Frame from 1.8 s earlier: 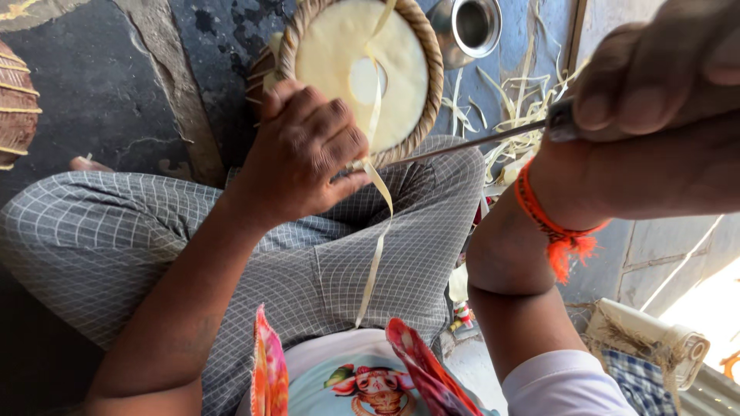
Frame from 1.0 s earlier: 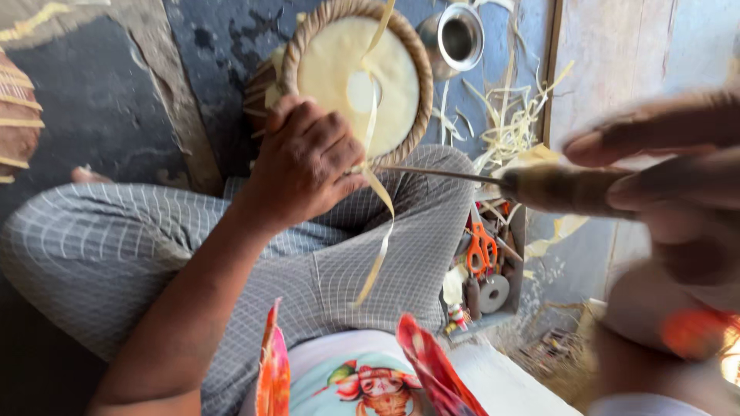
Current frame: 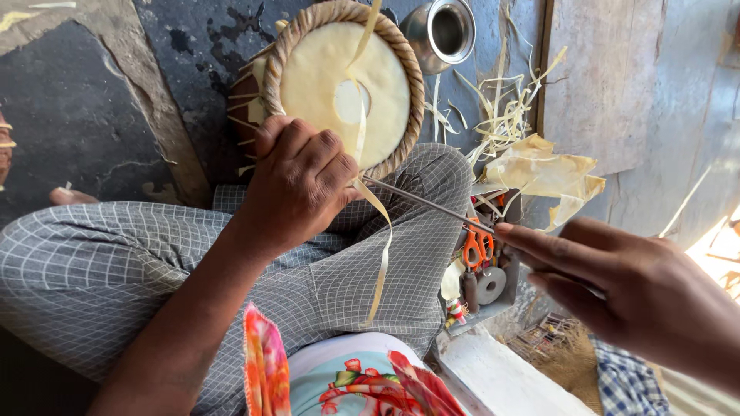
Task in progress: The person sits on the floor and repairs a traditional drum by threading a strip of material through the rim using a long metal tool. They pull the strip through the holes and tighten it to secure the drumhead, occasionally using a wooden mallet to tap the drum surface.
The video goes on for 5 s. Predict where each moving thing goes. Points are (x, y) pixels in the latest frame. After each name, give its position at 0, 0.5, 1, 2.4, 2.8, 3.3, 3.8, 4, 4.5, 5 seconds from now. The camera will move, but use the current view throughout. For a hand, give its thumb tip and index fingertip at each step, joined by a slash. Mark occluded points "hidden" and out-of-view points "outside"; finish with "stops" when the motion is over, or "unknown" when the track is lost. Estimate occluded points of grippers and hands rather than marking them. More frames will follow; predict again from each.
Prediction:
small wooden drum with braided rim: (338, 90) (352, 125) (346, 101) (367, 134) (355, 110) (354, 109) (398, 158) (391, 160) (402, 202) (402, 202)
long metal awl with wooden handle: (480, 225) (440, 255) (479, 212) (431, 251) (410, 260) (395, 261) (370, 251) (370, 274) stops
pale hide lacing strip: (370, 194) (376, 210) (371, 194) (388, 208) (381, 196) (373, 201) (383, 213) (365, 218) (385, 215) (391, 209)
left hand: (355, 199)/(350, 173) (362, 204)/(346, 181) (359, 197)/(349, 176) (370, 202)/(348, 185) (367, 199)/(346, 181) (365, 198)/(348, 180) (365, 193)/(356, 176) (368, 158)/(355, 142) (389, 201)/(388, 199) (386, 194)/(388, 193)
right hand: (531, 288)/(504, 228) (480, 306)/(472, 263) (526, 268)/(499, 216) (454, 310)/(448, 261) (433, 309)/(422, 263) (407, 301)/(401, 258) (390, 287)/(363, 256) (405, 288)/(383, 262) (392, 225)/(390, 220) (399, 222)/(389, 198)

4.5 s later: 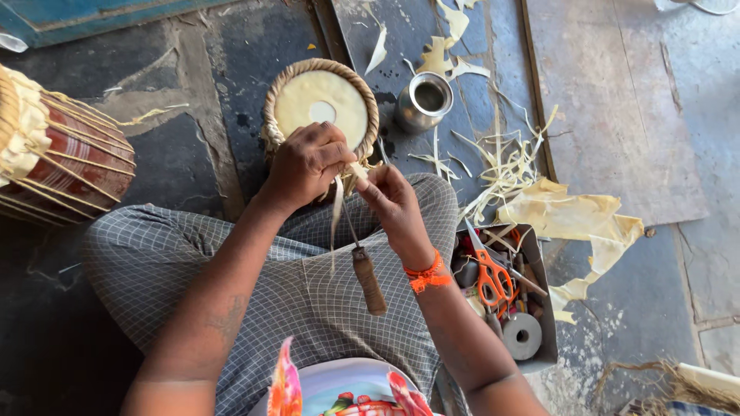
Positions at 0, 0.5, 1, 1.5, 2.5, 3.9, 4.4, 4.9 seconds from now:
small wooden drum with braided rim: (320, 110) (320, 110) (320, 110) (320, 110) (317, 113) (307, 106) (312, 106) (308, 96)
long metal awl with wooden handle: (358, 250) (358, 250) (358, 250) (358, 250) (357, 240) (353, 348) (374, 343) (374, 343)
pale hide lacing strip: (353, 176) (357, 172) (359, 169) (362, 172) (341, 169) (323, 174) (327, 185) (345, 185)
left hand: (352, 163)/(349, 158) (351, 159)/(349, 155) (346, 147)/(347, 142) (355, 184)/(339, 178) (312, 143)/(298, 148) (311, 153)/(304, 144) (325, 149)/(311, 146) (313, 156)/(314, 145)
right hand: (359, 184)/(362, 187) (364, 181)/(360, 170) (375, 193)/(369, 191) (384, 202)/(382, 193) (364, 241)/(358, 227) (375, 347)/(370, 336) (330, 172)/(319, 183) (414, 219)/(412, 245)

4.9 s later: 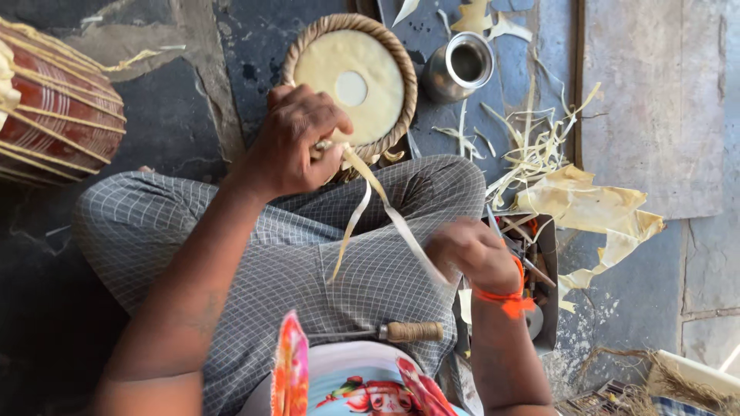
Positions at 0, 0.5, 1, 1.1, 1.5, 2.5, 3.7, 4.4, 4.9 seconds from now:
small wooden drum with braided rim: (350, 88) (352, 83) (357, 74) (358, 72) (357, 71) (360, 77) (310, 110) (310, 97) (310, 94)
long metal awl with wooden handle: (382, 332) (382, 332) (382, 332) (382, 332) (382, 332) (382, 332) (382, 332) (424, 163) (404, 156)
pale hide lacing strip: (376, 187) (364, 187) (357, 189) (354, 192) (352, 185) (360, 177) (298, 5) outside outside
left hand: (341, 147)/(343, 135) (347, 176)/(339, 153) (346, 168)/(340, 151) (346, 170)/(342, 148) (349, 172)/(342, 152) (349, 173)/(345, 151) (320, 25)/(306, 23) (325, 57)/(318, 36) (346, 75)/(321, 27)
right hand: (452, 237)/(443, 262) (369, 182)/(355, 182) (369, 171)/(351, 178) (361, 174)/(351, 178) (367, 176)/(366, 191) (381, 180)/(373, 195) (413, 304)/(395, 304) (436, 213)/(442, 169) (408, 199)/(418, 151)

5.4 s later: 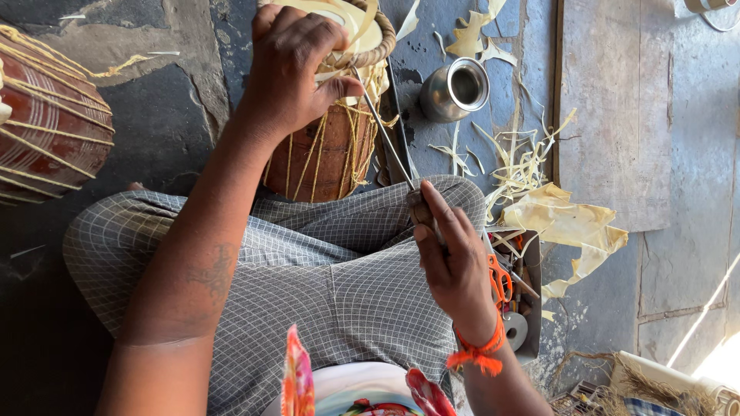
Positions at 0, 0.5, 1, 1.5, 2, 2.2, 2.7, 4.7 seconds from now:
small wooden drum with braided rim: (326, 113) (330, 112) (342, 106) (326, 95) (327, 91) (328, 86) (345, 93) (341, 62)
long metal awl with wooden handle: (407, 179) (392, 172) (450, 181) (365, 151) (339, 129) (335, 134) (428, 87) hidden
pale hide lacing strip: (361, 21) (334, 2) outside (271, 1) (262, 20) (258, 28) (255, 26) (276, 40)
left hand: (365, 95)/(339, 44) (371, 79)/(333, 43) (373, 49)/(348, 50) (275, 7)/outside (278, 23)/(258, 9) (305, 50)/(260, 12) (358, 89)/(347, 84) (356, 90)/(341, 98)
right hand: (422, 228)/(429, 183) (398, 209)/(410, 169) (461, 219)/(467, 176) (383, 211)/(390, 161) (361, 185)/(366, 132) (352, 187)/(356, 135) (434, 164)/(464, 116) unknown

